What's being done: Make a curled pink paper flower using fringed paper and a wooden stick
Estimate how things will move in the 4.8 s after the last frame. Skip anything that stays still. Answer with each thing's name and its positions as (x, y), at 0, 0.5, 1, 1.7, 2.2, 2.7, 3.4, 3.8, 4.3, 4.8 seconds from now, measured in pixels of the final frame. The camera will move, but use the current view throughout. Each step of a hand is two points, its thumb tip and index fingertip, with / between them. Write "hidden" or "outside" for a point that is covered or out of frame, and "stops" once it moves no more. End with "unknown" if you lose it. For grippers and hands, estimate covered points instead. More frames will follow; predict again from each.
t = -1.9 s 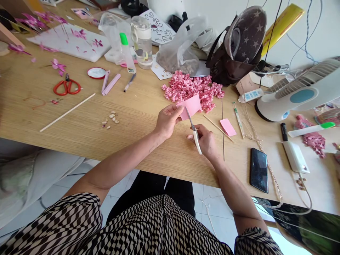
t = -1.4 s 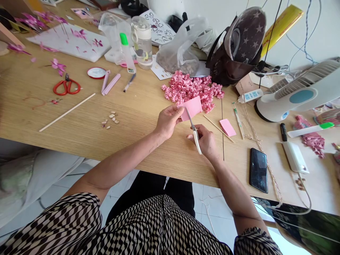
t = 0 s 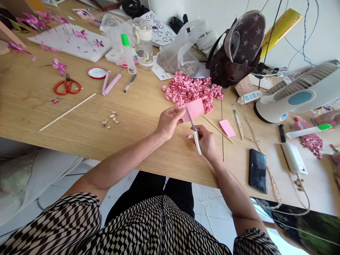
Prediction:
pink paper strip: (193, 109) (193, 109) (185, 103) (189, 105) (189, 105) (189, 105) (191, 108) stops
left hand: (188, 108)/(183, 113) (187, 107)/(184, 110) (182, 103)/(177, 107) (185, 105)/(179, 110) (185, 105)/(180, 110) (185, 106)/(180, 110) (186, 107)/(182, 111) stops

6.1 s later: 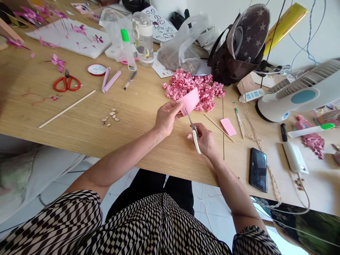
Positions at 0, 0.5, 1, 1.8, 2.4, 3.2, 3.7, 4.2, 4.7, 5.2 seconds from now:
pink paper strip: (190, 101) (190, 103) (190, 103) (192, 104) (192, 104) (194, 105) (194, 105) (195, 106) stops

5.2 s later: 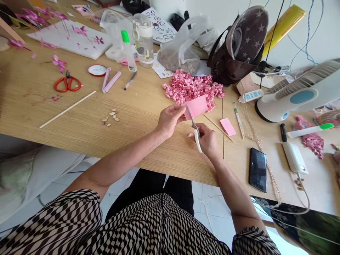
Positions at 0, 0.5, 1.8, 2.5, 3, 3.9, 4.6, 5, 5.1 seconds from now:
pink paper strip: (196, 106) (189, 102) (189, 101) (191, 102) (192, 104) (194, 105) stops

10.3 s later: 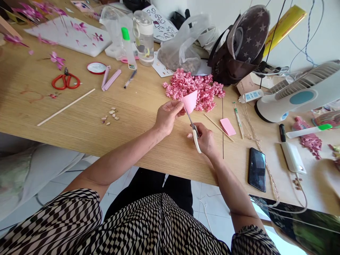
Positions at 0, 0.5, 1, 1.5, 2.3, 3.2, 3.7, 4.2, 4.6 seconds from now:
pink paper strip: (190, 101) (190, 102) (188, 102) (189, 102) (190, 103) (192, 103) (193, 105) stops

